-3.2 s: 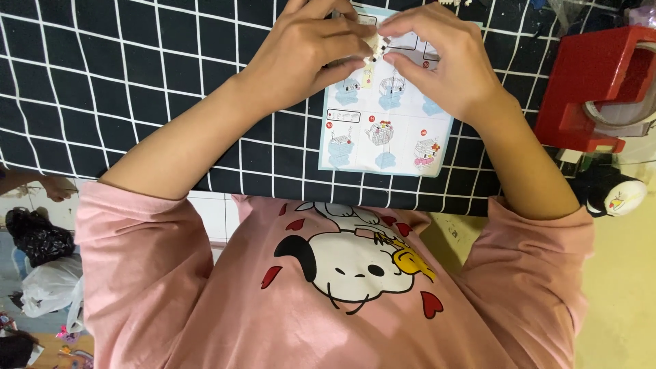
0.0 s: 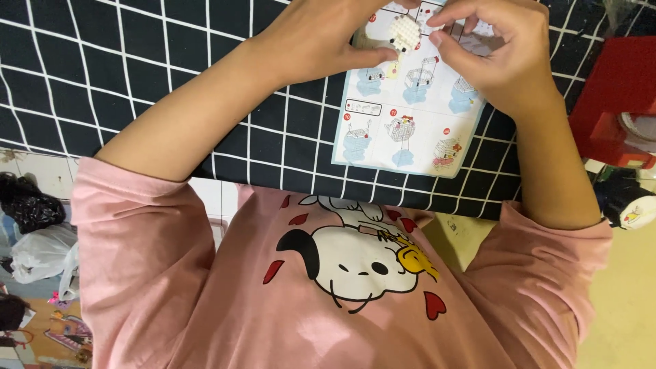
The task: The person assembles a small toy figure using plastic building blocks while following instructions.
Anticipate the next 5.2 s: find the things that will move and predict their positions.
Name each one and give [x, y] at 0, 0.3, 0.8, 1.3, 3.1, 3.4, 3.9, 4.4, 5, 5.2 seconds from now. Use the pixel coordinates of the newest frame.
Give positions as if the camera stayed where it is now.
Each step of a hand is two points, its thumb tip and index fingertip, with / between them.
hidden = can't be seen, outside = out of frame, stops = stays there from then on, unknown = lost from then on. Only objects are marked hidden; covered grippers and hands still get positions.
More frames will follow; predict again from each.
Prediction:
small white block piece: [435, 29] [428, 30] [424, 34] [422, 40] [431, 34] [431, 37] [436, 31] [421, 40] [412, 39] [408, 40]
left hand: [388, 56]/[409, 3] [399, 54]/[409, 17] [402, 54]/[409, 20] [401, 60]/[396, 38] [359, 12]/[365, 2] [364, 16]/[366, 9] [368, 17]/[368, 13] [392, 33]/[398, 21] [407, 45]/[407, 39] [408, 41]/[406, 36]
right hand: [434, 28]/[436, 24] [430, 29]/[431, 28] [424, 33]/[425, 31] [429, 34]/[421, 34] [435, 35]/[433, 25] [430, 37]/[433, 28] [438, 27]/[438, 22] [424, 34]/[424, 30] [413, 37]/[418, 27] [413, 35]/[413, 27]

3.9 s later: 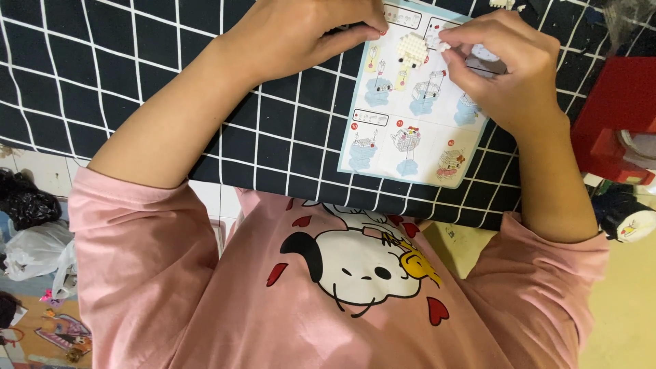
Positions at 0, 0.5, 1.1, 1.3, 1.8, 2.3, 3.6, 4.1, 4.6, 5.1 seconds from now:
small white block piece: [443, 46] [429, 55] [421, 55] [417, 55] [414, 49] [419, 43] [420, 35] stops
left hand: [378, 32]/[379, 28] [402, 48]/[408, 38] [417, 61]/[417, 55] [417, 57]/[416, 52] [414, 48]/[408, 45] [415, 46]/[412, 39] [417, 42]/[412, 42] [418, 47]/[418, 41] [419, 48]/[416, 42] [417, 50]/[412, 48]
right hand: [445, 43]/[446, 38] [431, 50]/[432, 46] [421, 52]/[427, 44] [422, 51]/[423, 44] [408, 50]/[411, 39] [417, 39]/[422, 32] [422, 28]/[424, 26] [426, 29]/[437, 23] [424, 29]/[434, 26] [420, 34]/[433, 29]

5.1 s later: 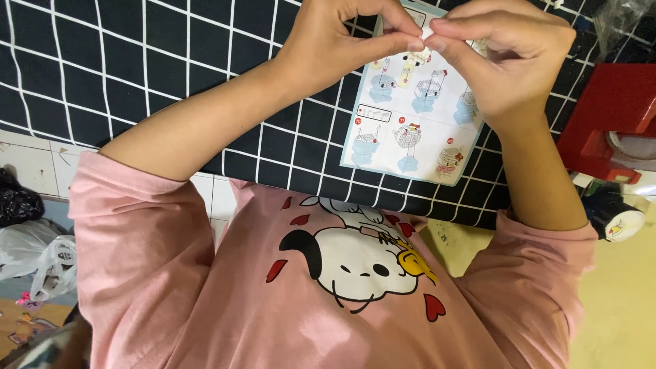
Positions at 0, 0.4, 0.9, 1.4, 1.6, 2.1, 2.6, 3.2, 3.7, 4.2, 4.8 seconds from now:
small white block piece: [427, 33] [426, 37] [426, 38] [425, 40] [424, 43] [425, 46] [427, 45] [433, 28] [432, 31] [428, 35] [423, 50]
left hand: [424, 44]/[419, 42] [424, 49]/[417, 46] [428, 52]/[413, 48] [429, 54]/[413, 50] [428, 59]/[413, 51] [424, 65]/[415, 58] [425, 58]/[417, 55] [424, 33]/[426, 23] [422, 32]/[419, 29] [420, 37]/[418, 35] [419, 53]/[416, 51]
right hand: [424, 31]/[438, 26] [425, 35]/[437, 28] [432, 32]/[437, 27] [429, 36]/[436, 29] [429, 39]/[435, 32] [429, 45]/[433, 33] [431, 43]/[438, 32] [440, 22]/[449, 21] [436, 30]/[448, 30] [430, 32]/[443, 34] [430, 48]/[435, 50]

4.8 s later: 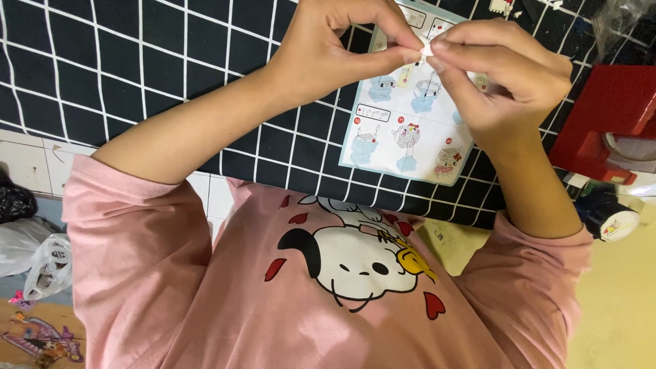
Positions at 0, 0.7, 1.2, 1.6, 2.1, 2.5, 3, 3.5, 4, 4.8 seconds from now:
small white block piece: [425, 50] [422, 55] [405, 57] [405, 55] [408, 55] stops
left hand: [422, 53]/[418, 51] [393, 54]/[428, 31] [397, 54]/[425, 35] [401, 55]/[424, 35] [405, 56]/[415, 37] [407, 55]/[408, 38] [404, 57]/[412, 35] [402, 55]/[410, 34] [405, 53]/[423, 30] [407, 56]/[422, 35]
right hand: [432, 48]/[437, 50] [428, 53]/[424, 48] [414, 58]/[407, 54] [412, 61]/[406, 57] [415, 60]/[412, 58] [416, 60]/[412, 60] [417, 60]/[413, 61] [416, 59]/[408, 60] [419, 57]/[414, 60] [419, 59]/[414, 55]

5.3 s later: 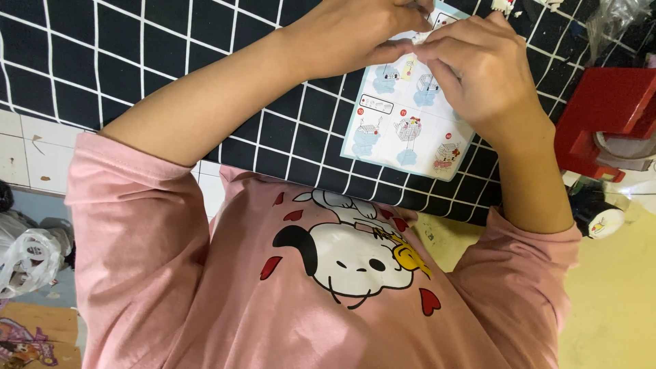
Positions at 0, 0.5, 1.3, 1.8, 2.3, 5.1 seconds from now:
white block figure head: [419, 39] [421, 41] [433, 47] [436, 29] stops
left hand: [416, 51]/[425, 30] [412, 49]/[423, 31] [418, 66]/[427, 31] [406, 69]/outside outside outside
right hand: [421, 53]/[416, 49] [427, 64]/[420, 42] [436, 63]/[445, 41] [473, 36]/[489, 7] [594, 8]/[560, 15] unknown

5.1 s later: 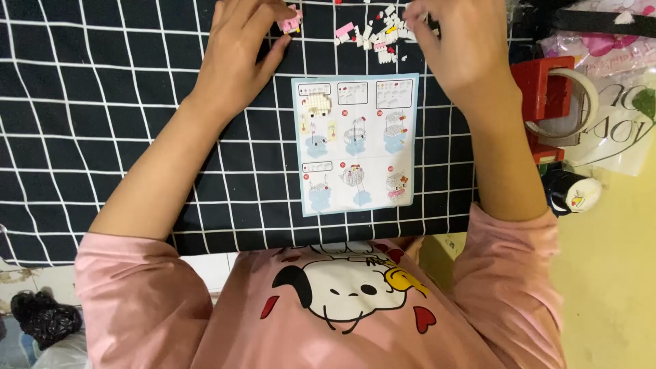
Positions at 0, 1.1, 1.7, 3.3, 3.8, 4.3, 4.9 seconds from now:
left hand: [285, 29]/[287, 24] [297, 42]/[303, 27] [313, 82]/[337, 40] [310, 97]/[325, 59] [318, 130]/[329, 64] stops

